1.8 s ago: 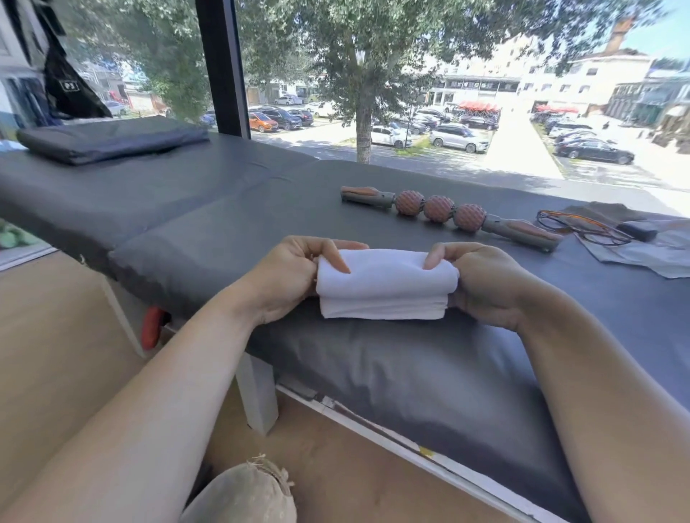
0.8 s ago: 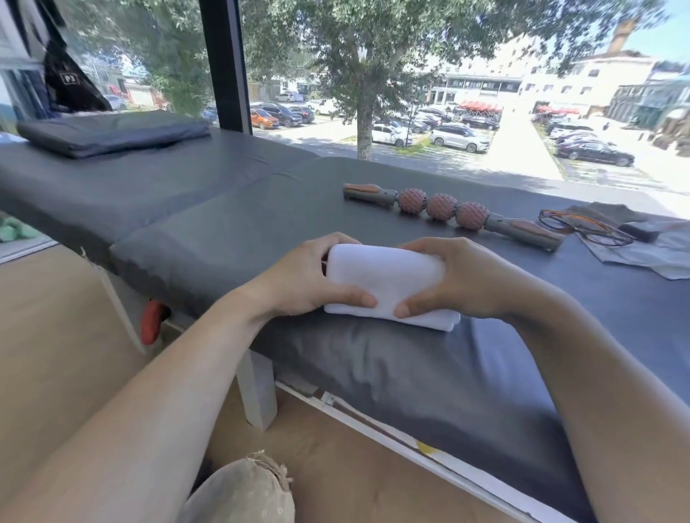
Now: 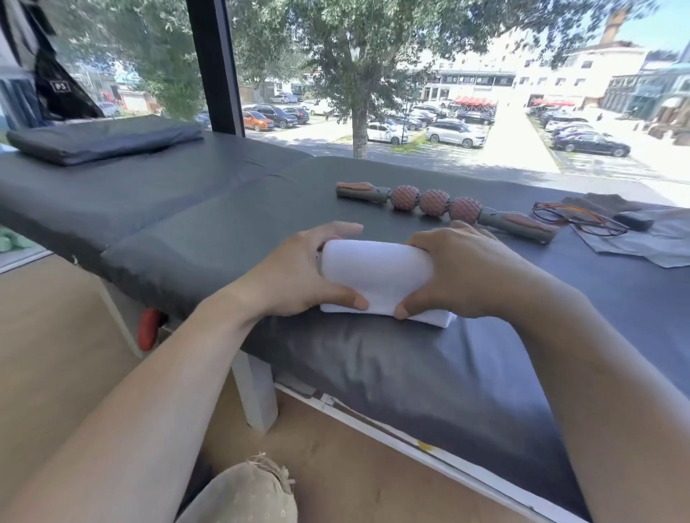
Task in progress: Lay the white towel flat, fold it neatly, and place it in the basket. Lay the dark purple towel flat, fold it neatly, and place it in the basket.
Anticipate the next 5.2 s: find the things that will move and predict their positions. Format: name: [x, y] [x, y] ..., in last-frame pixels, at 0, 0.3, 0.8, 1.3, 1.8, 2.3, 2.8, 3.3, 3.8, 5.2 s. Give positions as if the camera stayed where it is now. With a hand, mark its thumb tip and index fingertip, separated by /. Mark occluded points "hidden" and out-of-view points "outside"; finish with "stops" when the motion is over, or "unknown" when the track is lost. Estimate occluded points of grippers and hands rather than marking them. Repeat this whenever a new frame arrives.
white towel: [379, 278] [374, 278] [383, 288] [386, 264] [373, 244] [252, 259] [24, 489] outside outside outside
dark purple towel: hidden hidden hidden hidden hidden hidden [133, 507] [133, 507] [133, 507] [140, 492]
left hand: [366, 302]/[366, 233] [385, 317]/[389, 240] [364, 315]/[370, 274] [357, 284]/[342, 253] [364, 266]/[343, 214] [296, 244]/[295, 228] [121, 392]/[120, 372] [101, 399]/[97, 382] [113, 444]/[108, 421] [77, 451]/[51, 451]
right hand: [392, 314]/[402, 267] [367, 314]/[376, 244] [399, 329]/[396, 286] [416, 288]/[410, 247] [405, 237]/[404, 211] [258, 288]/[271, 197] [122, 470]/[121, 420] outside/[163, 506] outside outside

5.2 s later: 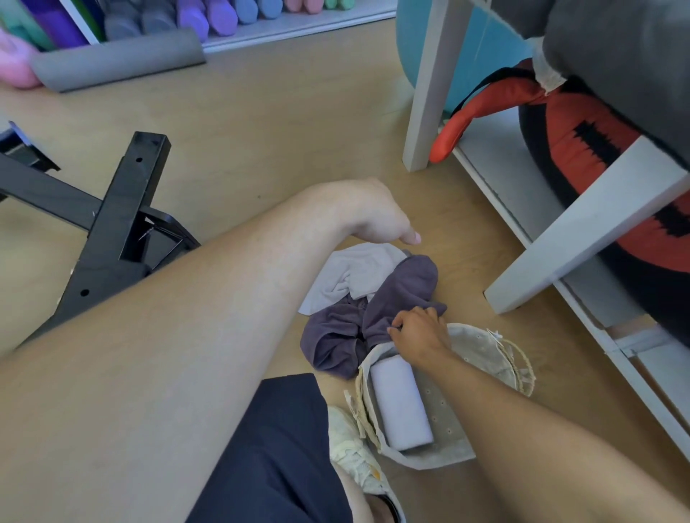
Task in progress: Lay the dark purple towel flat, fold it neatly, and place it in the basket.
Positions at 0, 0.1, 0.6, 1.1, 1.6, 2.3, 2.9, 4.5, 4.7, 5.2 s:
dark purple towel: [404, 291] [404, 290] [428, 274] [673, 371] hidden hidden hidden outside hidden hidden
left hand: [425, 234]/[388, 216] [420, 232]/[386, 213] [443, 222]/[424, 220] outside/[602, 200] unknown
right hand: [390, 325]/[395, 323] [391, 315]/[394, 322] [470, 164]/[454, 177] outside/[680, 227] unknown

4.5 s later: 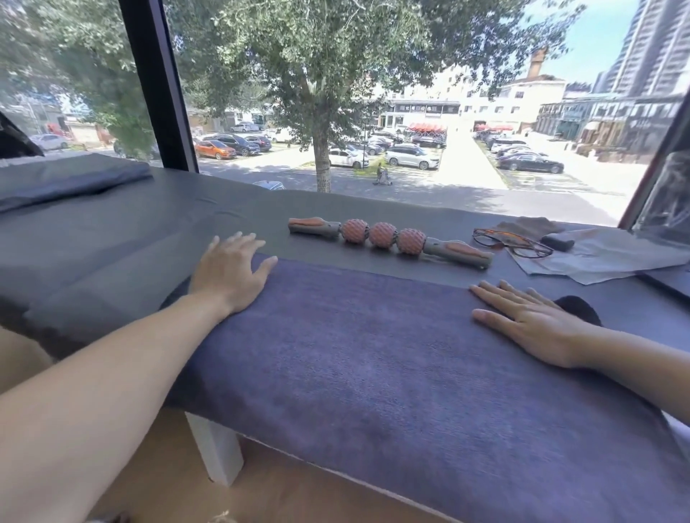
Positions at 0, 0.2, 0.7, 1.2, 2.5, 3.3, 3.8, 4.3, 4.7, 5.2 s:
dark purple towel: [399, 372] [398, 371] [384, 375] hidden [388, 372] [385, 363] [388, 365] [393, 368] [334, 366] [330, 380]
left hand: [274, 256]/[261, 239] [286, 290]/[277, 271] [222, 327]/[228, 304] unknown
right hand: [479, 315]/[467, 286] [505, 311]/[485, 287] [431, 379]/[406, 329] unknown

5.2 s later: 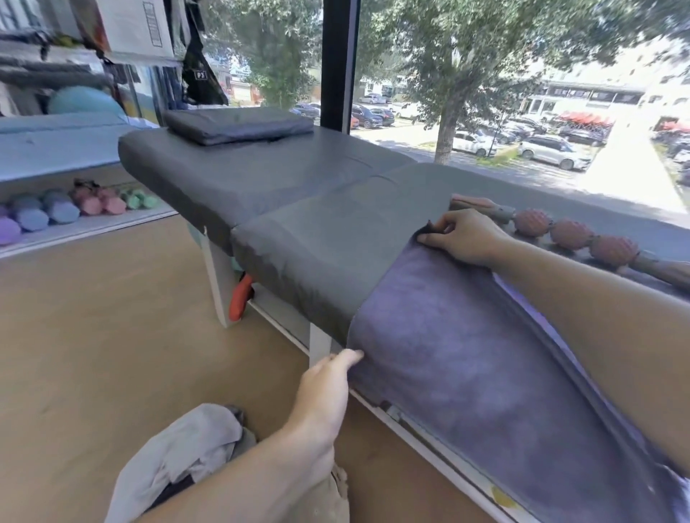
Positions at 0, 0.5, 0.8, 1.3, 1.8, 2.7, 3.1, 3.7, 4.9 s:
dark purple towel: [496, 377] [505, 374] [508, 375] [494, 372] [504, 380] [553, 390] [545, 377] [576, 373] [579, 386]
left hand: [358, 349]/[368, 354] [371, 366]/[363, 379] [380, 378]/[384, 384] [332, 354]/[340, 354] [326, 268]/[324, 282] [469, 240]/[463, 239] [467, 242]/[458, 238] [460, 301]/[421, 290] [405, 324]/[385, 344]
right hand: [418, 237]/[437, 241] [438, 240]/[441, 241] [432, 237]/[441, 239] [425, 251]/[459, 268] [539, 289]/[517, 283] outside [681, 298]/outside outside outside

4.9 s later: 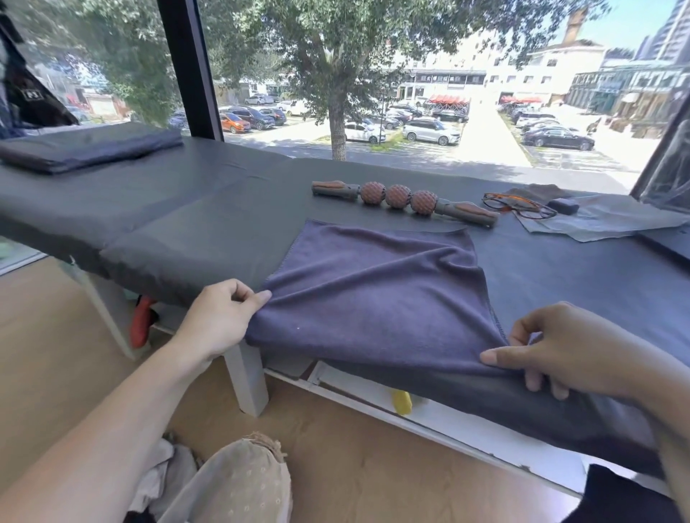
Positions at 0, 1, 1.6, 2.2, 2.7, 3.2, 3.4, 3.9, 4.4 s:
dark purple towel: [377, 293] [379, 289] [402, 311] [388, 317] [382, 303] [392, 307] [397, 303] [398, 311] [403, 309]
left hand: [268, 289]/[255, 309] [490, 396]/[482, 361] [420, 276]/[404, 251] [321, 250]/[304, 238] [320, 222]/[312, 213] [340, 244]/[342, 224] [392, 258]/[396, 244] [425, 295]/[419, 264] [437, 338]/[424, 271]
right hand: [479, 358]/[528, 367] [440, 231]/[461, 219] [428, 212]/[422, 206] [363, 301]/[345, 257] [368, 336]/[343, 292] [416, 254]/[416, 230] [418, 306]/[447, 293] [501, 386]/[502, 366] [453, 264]/[437, 254]

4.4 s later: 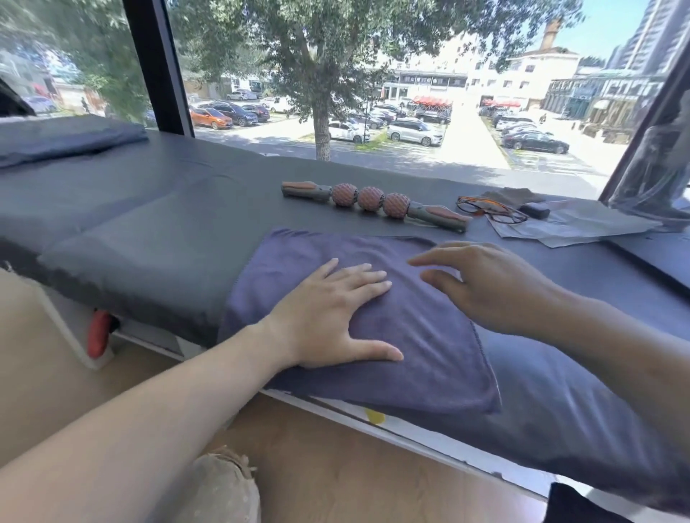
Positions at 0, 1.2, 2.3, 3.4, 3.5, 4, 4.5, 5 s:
dark purple towel: [367, 321] [357, 320] [374, 299] [384, 327] [381, 319] [367, 298] [371, 299] [369, 284]
left hand: [399, 354]/[390, 279] [302, 238]/[273, 243] [308, 388]/[323, 287] [270, 281]/[250, 316] [275, 263]/[255, 299] [273, 262]/[266, 265] [292, 261]/[266, 264] [286, 260]/[261, 249]
right hand: [418, 274]/[402, 263] [400, 247]/[435, 259] [381, 278]/[370, 253] [497, 321]/[504, 326] [476, 285]/[481, 299] [435, 266]/[442, 265] [447, 271]/[434, 258] [431, 262]/[445, 263]

